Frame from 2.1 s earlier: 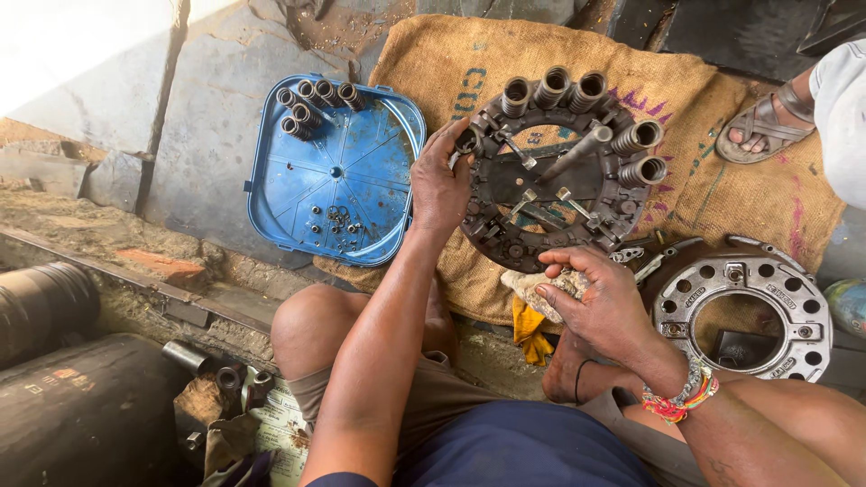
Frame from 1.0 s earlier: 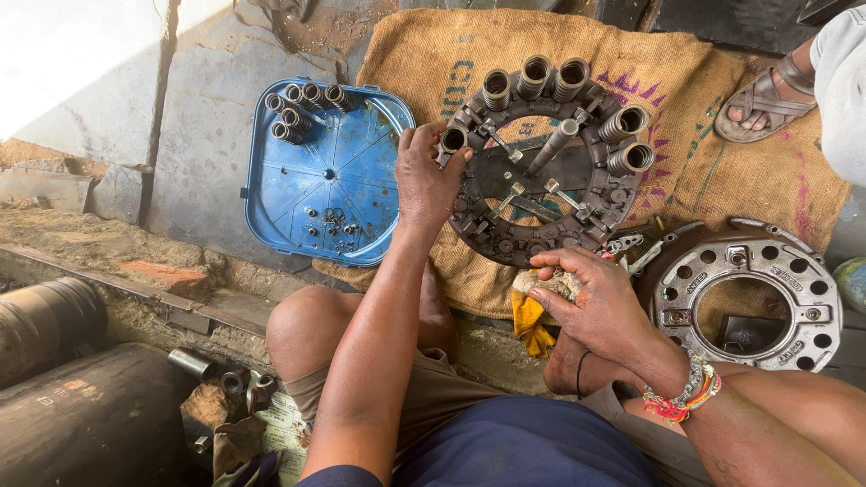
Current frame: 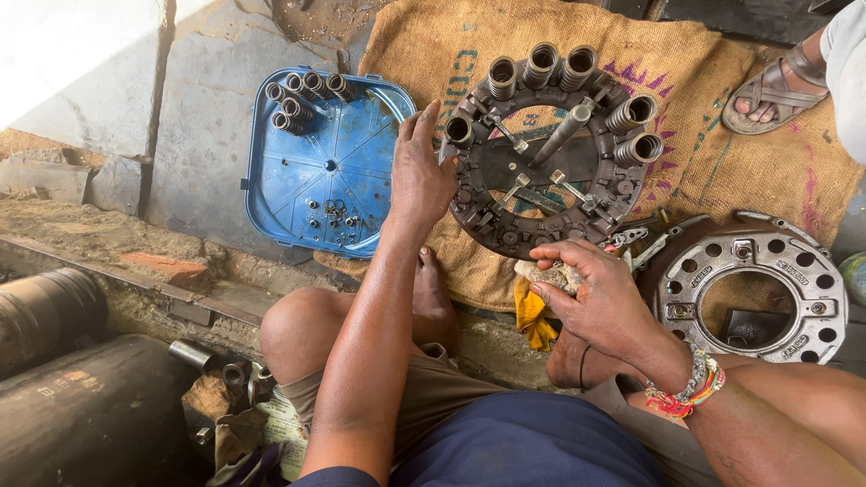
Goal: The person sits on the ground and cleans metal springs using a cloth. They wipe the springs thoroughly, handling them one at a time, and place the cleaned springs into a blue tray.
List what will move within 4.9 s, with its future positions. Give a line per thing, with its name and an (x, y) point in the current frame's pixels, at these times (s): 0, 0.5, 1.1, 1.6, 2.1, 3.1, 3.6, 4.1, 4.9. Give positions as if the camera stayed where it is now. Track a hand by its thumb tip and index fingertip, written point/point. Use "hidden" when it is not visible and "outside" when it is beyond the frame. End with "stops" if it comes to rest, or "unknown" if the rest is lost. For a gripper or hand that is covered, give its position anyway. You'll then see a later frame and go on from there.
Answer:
steel coil spring: (341, 87) (341, 87) (341, 87) (322, 97) (344, 119) (402, 143) (512, 246) (581, 320) (606, 326)
dirty beige cloth rag: (552, 276) (537, 273) (471, 336) (521, 329) (532, 330) (516, 319) (562, 316) (586, 384) (621, 371)
left hand: (450, 162)/(433, 102) (511, 294)/(520, 263) (391, 341)/(403, 315) (312, 111)/(306, 95) (334, 128)/(322, 125) (346, 162)/(349, 151) (442, 298)/(444, 235) (523, 376)/(531, 326) (550, 403)/(558, 361)
right hand: (537, 287)/(535, 254) (548, 263)/(537, 241) (490, 379)/(480, 351) (531, 386)/(530, 340) (568, 370)/(551, 337) (525, 340)/(522, 335) (626, 352)/(622, 343) (581, 401)/(581, 389) (641, 382)/(625, 386)

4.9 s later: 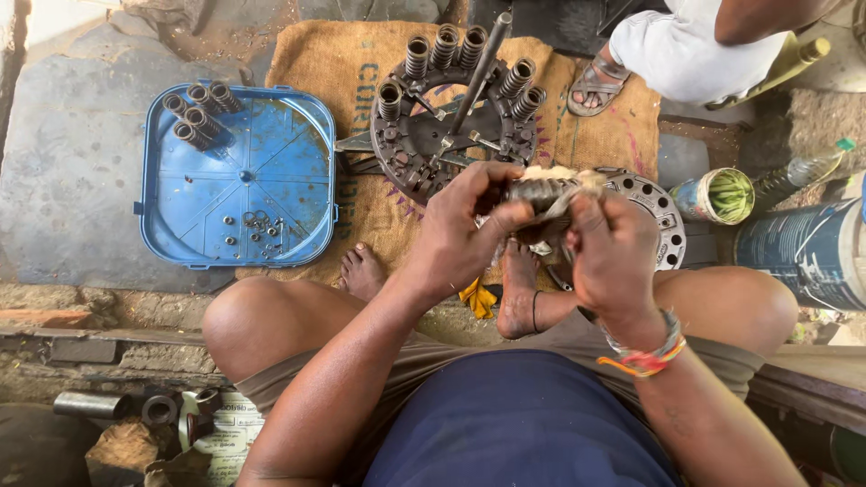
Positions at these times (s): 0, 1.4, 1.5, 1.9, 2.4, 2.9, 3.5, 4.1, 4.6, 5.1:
steel coil spring: (539, 198) (517, 217) (527, 228) (528, 225) (522, 237) (514, 217) (528, 235) (517, 225) (525, 233) (556, 225)
dirty beige cloth rag: (562, 200) (532, 232) (534, 236) (540, 236) (528, 244) (566, 228) (512, 291) (538, 197) (526, 213) (571, 232)
left hand: (523, 205)/(520, 178) (502, 185)/(503, 204) (506, 192)/(507, 205) (512, 200)/(501, 203) (514, 204)/(501, 203) (501, 181)/(493, 207) (517, 222)/(526, 206) (521, 204)/(504, 200) (528, 220)/(515, 205) (517, 195)/(535, 214)
right hand: (578, 197)/(566, 216) (568, 240)/(554, 207) (568, 236)/(560, 215) (570, 242)/(565, 226) (554, 245)/(548, 229) (591, 226)/(589, 210) (550, 255)/(539, 239) (551, 268)/(547, 245) (544, 222)/(545, 215) (591, 209)/(581, 209)

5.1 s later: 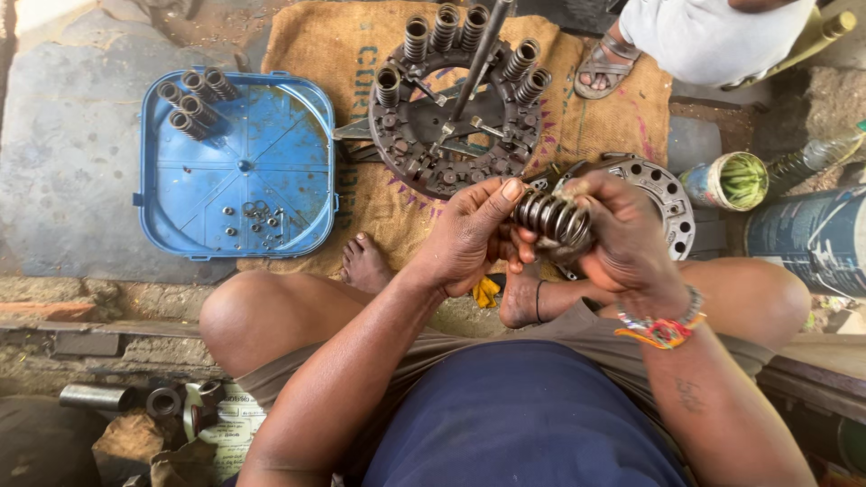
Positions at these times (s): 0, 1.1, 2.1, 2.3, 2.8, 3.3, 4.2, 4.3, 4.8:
steel coil spring: (551, 216) (529, 186) (521, 220) (531, 213) (534, 206) (512, 174) (511, 211) (509, 214) (520, 222)
dirty beige cloth rag: (566, 223) (552, 225) (490, 275) (505, 281) (529, 272) (516, 270) (534, 220) (537, 228) (518, 269)
left hand: (510, 186)/(529, 205) (503, 189)/(508, 164) (514, 200)/(515, 192) (519, 199)/(521, 175) (518, 201)/(520, 189) (492, 177)/(488, 167) (520, 226)/(514, 189) (522, 226)/(513, 191) (543, 232)/(516, 205)
right hand: (586, 199)/(576, 200) (597, 198)/(604, 187) (511, 258)/(503, 258) (537, 244)/(523, 232) (546, 239)/(530, 222) (567, 230)/(553, 186) (531, 233)/(525, 188) (530, 253)/(523, 200) (514, 232)/(529, 210)

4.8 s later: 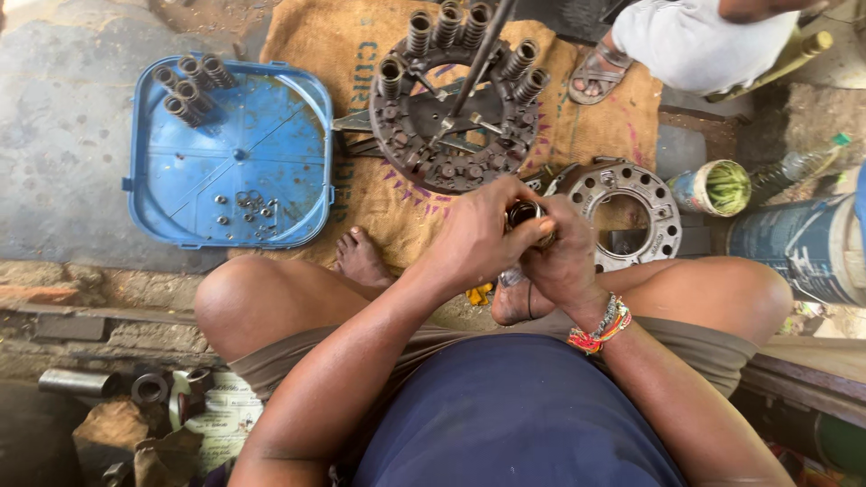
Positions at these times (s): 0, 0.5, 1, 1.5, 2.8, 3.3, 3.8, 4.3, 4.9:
steel coil spring: (525, 216) (534, 226) (536, 224) (534, 227) (535, 213) (534, 219) (545, 211) (539, 211) (538, 214)
dirty beige cloth rag: (521, 264) (524, 251) (530, 201) (528, 256) (531, 243) (521, 251) (521, 220) (521, 247) (527, 235)
left hand: (548, 227)/(522, 200) (539, 247)/(531, 215) (540, 241)/(529, 213) (538, 246)/(530, 212) (543, 235)/(523, 208) stops
right hand: (518, 228)/(534, 206) (516, 245)/(522, 222) (538, 234)/(533, 209) (529, 238)/(529, 213) (537, 214)/(541, 204) (529, 229)/(532, 203) (535, 212)/(545, 195) (541, 213)/(540, 198) (533, 228)/(538, 206)

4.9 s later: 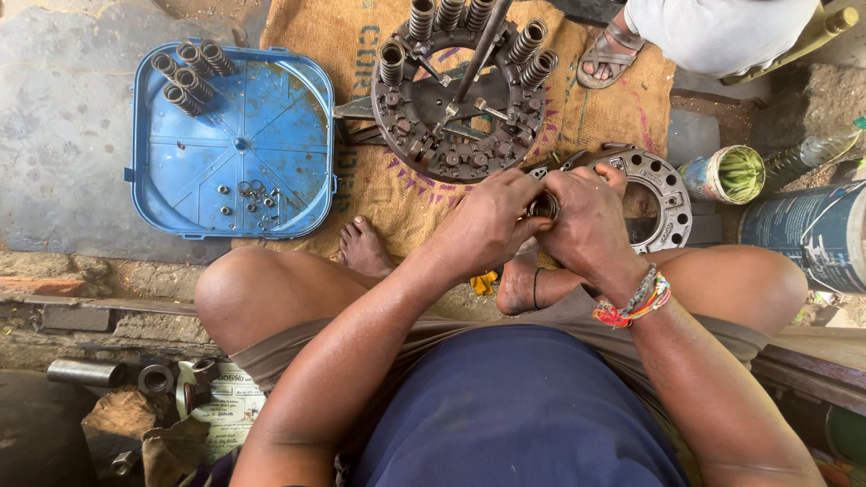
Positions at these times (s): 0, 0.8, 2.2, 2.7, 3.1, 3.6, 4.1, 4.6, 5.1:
steel coil spring: (543, 206) (542, 204) (556, 190) (555, 193) (552, 193) (559, 195) (546, 177) (547, 177) (529, 190)
dirty beige cloth rag: (530, 227) (559, 245) (562, 207) (554, 221) (554, 219) (536, 239) (577, 216) (550, 244) (553, 243)
left hand: (546, 227)/(540, 195) (544, 220)/(551, 211) (543, 192)/(528, 195) (536, 182)/(528, 204) (531, 175)/(527, 189) (540, 209)/(546, 172) (521, 196)/(524, 154) (525, 205)/(521, 160) (533, 239)/(527, 145)
right hand: (537, 220)/(543, 198) (580, 204)/(571, 180) (594, 166)/(572, 171) (586, 169)/(571, 172) (588, 163)/(571, 164) (611, 161)/(596, 174) (613, 201)/(597, 169) (579, 184)/(593, 185) (548, 206)/(549, 191)

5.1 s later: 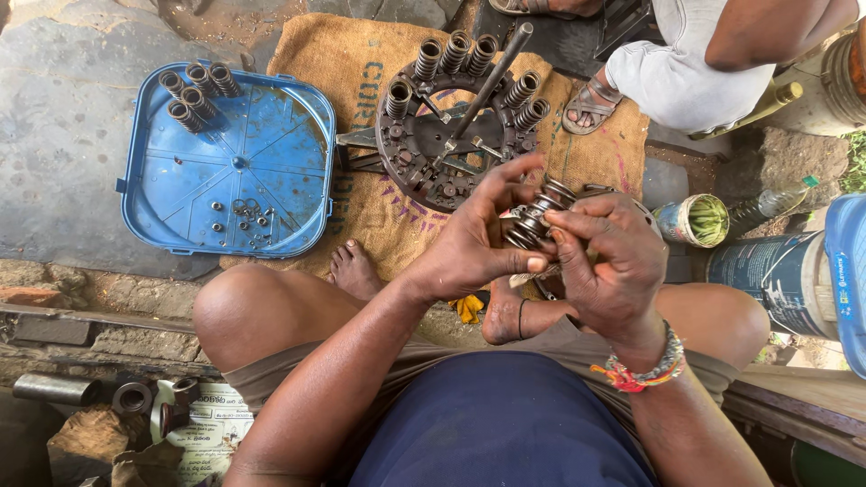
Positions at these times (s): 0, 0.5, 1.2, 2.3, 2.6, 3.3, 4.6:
steel coil spring: (539, 215) (541, 231) (532, 215) (544, 212) (542, 184) (513, 135) (522, 176)
dirty beige cloth rag: (548, 266) (571, 254) (572, 239) (530, 246) (470, 246) (470, 246) (535, 222)
left hand: (541, 261)/(538, 173) (551, 281)/(553, 195) (531, 245)/(545, 194) (521, 207)/(518, 220) (514, 189)/(514, 181) (491, 150)/(492, 128) (503, 205)/(507, 162)
right hand: (556, 230)/(558, 216) (548, 228)/(551, 221) (539, 239)/(542, 214) (539, 221)/(534, 189) (567, 194)/(553, 164) (511, 246)/(507, 251) (578, 201)/(566, 184)

